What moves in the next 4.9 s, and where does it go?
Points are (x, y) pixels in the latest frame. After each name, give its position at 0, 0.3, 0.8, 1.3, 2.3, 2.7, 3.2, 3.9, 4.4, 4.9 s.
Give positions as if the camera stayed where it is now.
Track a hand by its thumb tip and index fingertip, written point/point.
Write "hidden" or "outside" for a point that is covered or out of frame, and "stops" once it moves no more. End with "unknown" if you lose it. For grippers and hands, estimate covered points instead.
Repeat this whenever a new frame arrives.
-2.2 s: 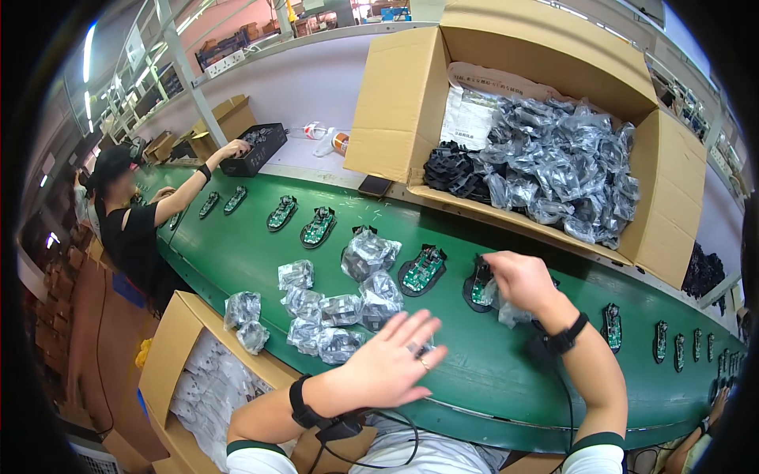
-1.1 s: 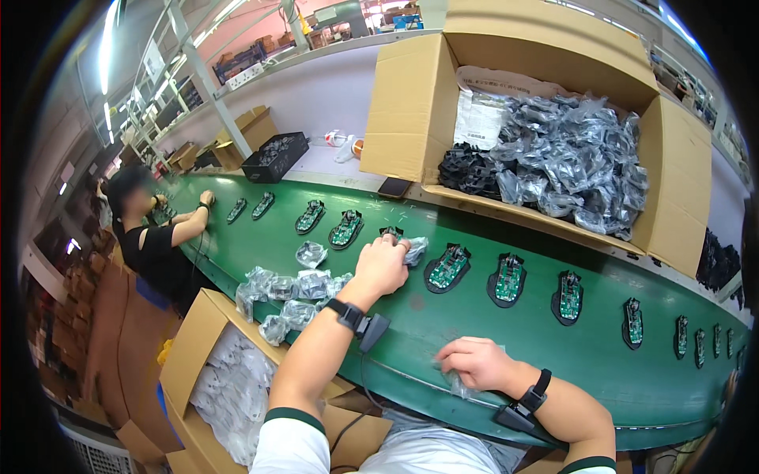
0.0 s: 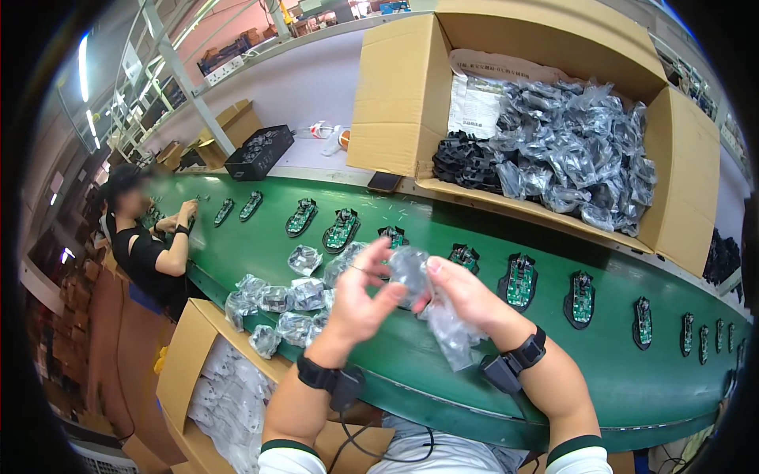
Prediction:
bunch of empty clear plastic bags: (454, 332) (476, 323) (423, 317) (432, 320) (457, 331) (467, 331) (482, 330) (449, 348) (473, 344) (499, 339)
black part in clear bag: (407, 273) (406, 290) (437, 250) (420, 282) hidden hidden (447, 304) (415, 296) (431, 294) (442, 313)
left hand: (404, 287)/(384, 240) (393, 282)/(400, 263) (381, 280)/(373, 243) (366, 269)/(370, 269) (411, 316)/(414, 275) (389, 278)/(391, 279) (420, 305)/(426, 290) (384, 259)/(418, 274) (384, 294)/(379, 313) (368, 306)/(371, 292)
right hand: (428, 265)/(406, 279) (438, 264)/(430, 286) (421, 263)/(424, 234) (423, 270)/(422, 256) (452, 287)/(439, 276) (418, 293)/(430, 261) (470, 277)/(458, 261) (428, 320)/(430, 267) (445, 292)/(451, 290) (458, 290)/(465, 284)

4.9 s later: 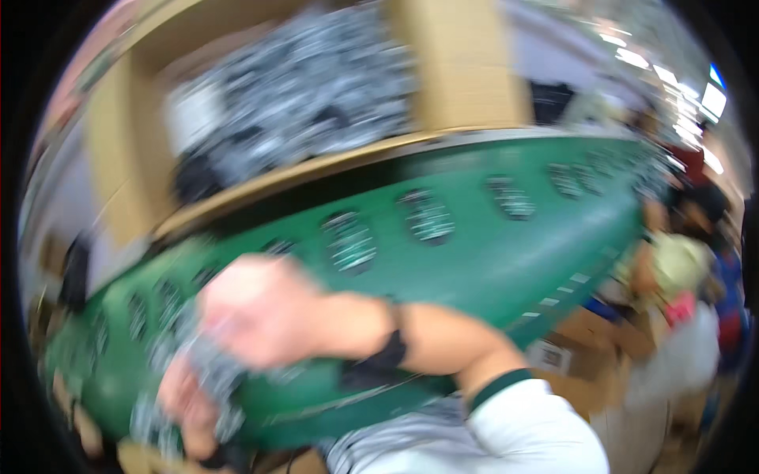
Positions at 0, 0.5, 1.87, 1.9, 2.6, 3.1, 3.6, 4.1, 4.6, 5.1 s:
bunch of empty clear plastic bags: (290, 350) (307, 333) (327, 349) (320, 341) (301, 346) (327, 349) (300, 335) (306, 380) (325, 341) (305, 405)
black part in clear bag: (180, 335) (180, 335) (180, 335) (180, 335) (180, 335) (180, 335) (219, 310) (243, 361) (251, 347) (243, 368)
black part in clear bag: hidden (232, 352) (251, 320) (249, 318) (262, 362) (272, 363) (266, 339) hidden hidden hidden
left hand: (191, 375)/(188, 358) (244, 363)/(227, 330) (250, 354)/(228, 326) (246, 351)/(228, 323) (258, 354)/(244, 339) (260, 356)/(248, 352) (242, 342)/(223, 313) (241, 342)/(239, 329) (236, 340)/(238, 331) (215, 326)/(228, 326)
right hand: (217, 328)/(221, 318) (268, 310)/(242, 268) (261, 306)/(254, 277) (262, 301)/(255, 263) (264, 330)/(260, 323) (280, 335)/(279, 329) (281, 300)/(299, 299) (277, 362)/(233, 311) (269, 316)/(260, 293) (276, 377)/(247, 340)

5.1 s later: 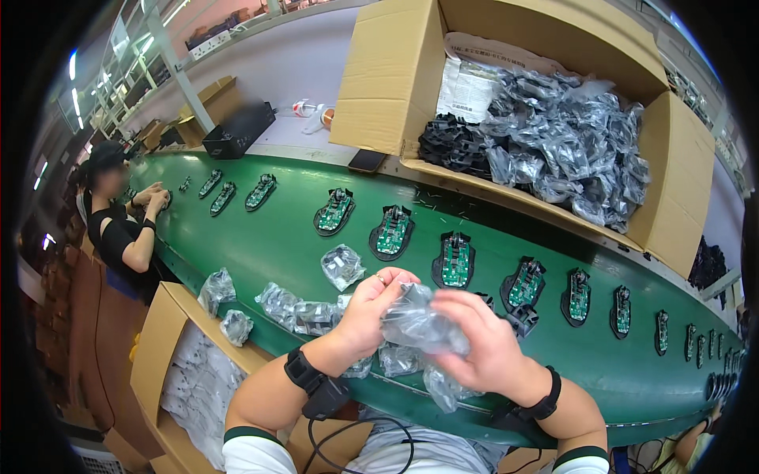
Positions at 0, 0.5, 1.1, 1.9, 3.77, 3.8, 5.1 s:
bunch of empty clear plastic bags: (448, 383) (500, 356) (445, 360) (475, 314) (486, 343) (488, 343) (501, 347)
black part in clear bag: (417, 322) (454, 277) (393, 301) (470, 297) hidden hidden hidden
black part in clear bag: hidden hidden hidden hidden (439, 294) (444, 296) (447, 264)
left hand: (405, 272)/(413, 280) (413, 299)/(412, 316) (359, 267)/(364, 247) (397, 311)/(401, 284) (415, 311)/(407, 335) (417, 313)/(406, 337) (421, 318)/(439, 307)
right hand: (438, 347)/(442, 303) (480, 298)/(478, 262) (443, 307)/(440, 299) (494, 275)/(487, 259) (473, 315)/(475, 303) (475, 312)/(477, 302) (497, 305)/(495, 297)

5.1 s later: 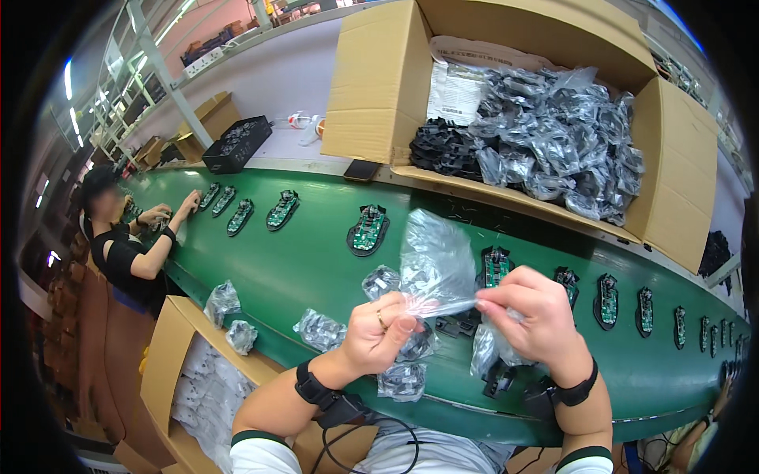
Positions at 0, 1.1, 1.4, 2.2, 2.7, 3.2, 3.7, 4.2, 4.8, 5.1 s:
bunch of empty clear plastic bags: (495, 346) (470, 378) (483, 363) (512, 359) (527, 320) (449, 372) (566, 343) (599, 381) (611, 407) (599, 427)
black part in clear bag: hidden hidden hidden hidden hidden hidden hidden (393, 337) (398, 327) (380, 306)
black part in clear bag: (415, 341) (426, 323) (426, 323) (430, 285) (415, 292) (398, 303) (513, 309) hidden hidden hidden
black parts in larger clear bag: (401, 380) (401, 380) (401, 380) (401, 380) (401, 380) (401, 380) (401, 380) (484, 348) (362, 316) (369, 321)
left hand: (413, 320)/(432, 309) (406, 308)/(433, 297) (397, 291)/(413, 305) (413, 306)/(418, 289) (385, 266)/(396, 267) (361, 277)/(376, 273) (419, 327)/(421, 317) (466, 395)/(482, 375) (372, 369)/(374, 357) (442, 374)/(481, 298)
right hand: (489, 304)/(486, 296) (436, 339)/(439, 297) (456, 337)/(456, 331) (484, 324)/(486, 309) (456, 329)/(447, 278) (432, 335)/(422, 312) (559, 306)/(555, 294) (597, 344)/(582, 329) (633, 383)/(632, 375) (594, 413)/(627, 345)

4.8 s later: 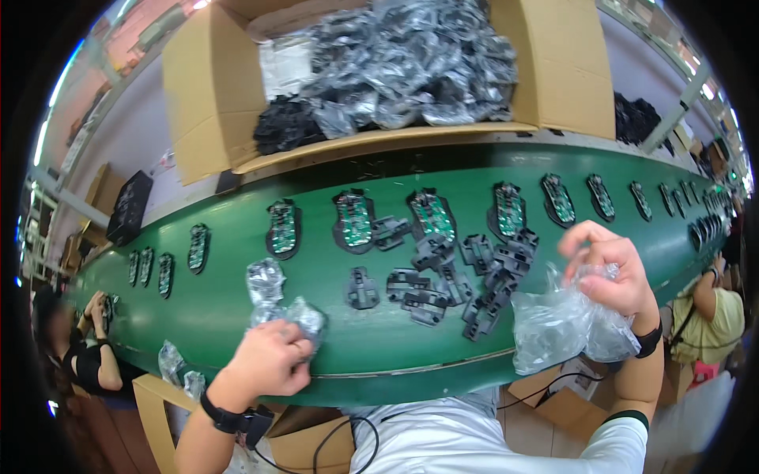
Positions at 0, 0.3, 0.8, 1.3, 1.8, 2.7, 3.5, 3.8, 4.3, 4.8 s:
bunch of empty clear plastic bags: (569, 322) (572, 339) (526, 360) (468, 367) (359, 272) (482, 286) (485, 301) (469, 312) (465, 304) (465, 311)
black part in clear bag: (302, 320) (265, 311) stops
black parts in larger clear bag: (270, 322) (316, 308) (419, 272) stops
pile of black plastic parts: (457, 282) (457, 282) (460, 300) (439, 296) (280, 197) (280, 103) stops
small handful of black plastic parts: (361, 288) (361, 288) (361, 288) (361, 288) (388, 282) (418, 274) (429, 266) (431, 251) (380, 229) (285, 128)
left hand: (304, 368)/(300, 356) (364, 349)/(364, 258) (438, 359)/(458, 291) (439, 332)/(440, 266) (304, 217)/(253, 138) (400, 292)/(413, 248) (417, 252)/(412, 238) (430, 279)/(427, 260) (392, 257)/(386, 238) (377, 175)/(360, 127)
right hand: (586, 287)/(581, 279) (560, 326)/(567, 242) (480, 353)/(472, 267) (446, 337)/(439, 263) (301, 246)/(252, 144) (422, 306)/(427, 251) (444, 299)/(436, 262) (440, 273)/(444, 225) (440, 282)/(435, 233) (435, 277)/(433, 270)

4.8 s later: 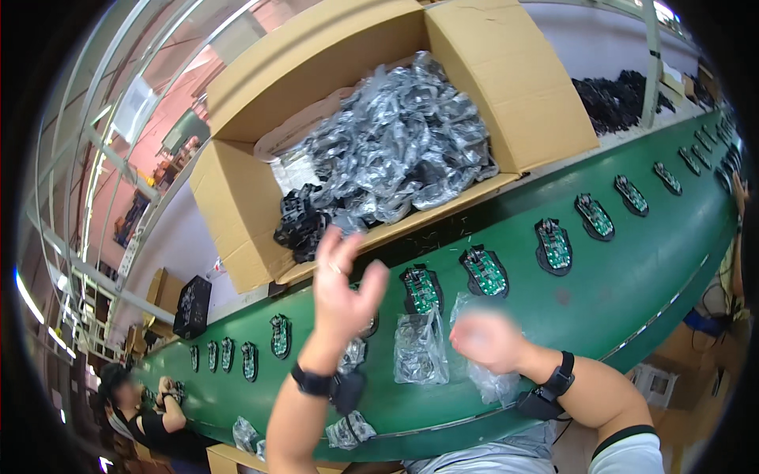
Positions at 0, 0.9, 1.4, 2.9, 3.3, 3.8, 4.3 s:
bunch of empty clear plastic bags: (489, 367) (526, 295) (518, 300) (497, 356) (497, 369) (524, 372) hidden
black part in clear bag: (327, 357) (327, 357) (327, 357) (356, 351) (309, 377) stops
black parts in larger clear bag: (420, 347) (420, 347) (420, 347) (420, 347) (474, 323) (468, 335) (372, 381)
left hand: (382, 271)/(358, 234) (527, 284)/(501, 237) (524, 294)/(496, 257) (370, 408)/(359, 372) (359, 402)/(340, 377) (416, 423)/(411, 394) (393, 400)/(385, 370)
right hand: (455, 344)/(454, 337) (566, 272)/(510, 250) (517, 313)/(504, 273) (471, 346)/(470, 330) (465, 363)/(464, 342) (487, 347)/(486, 308) (425, 407)/(400, 400)

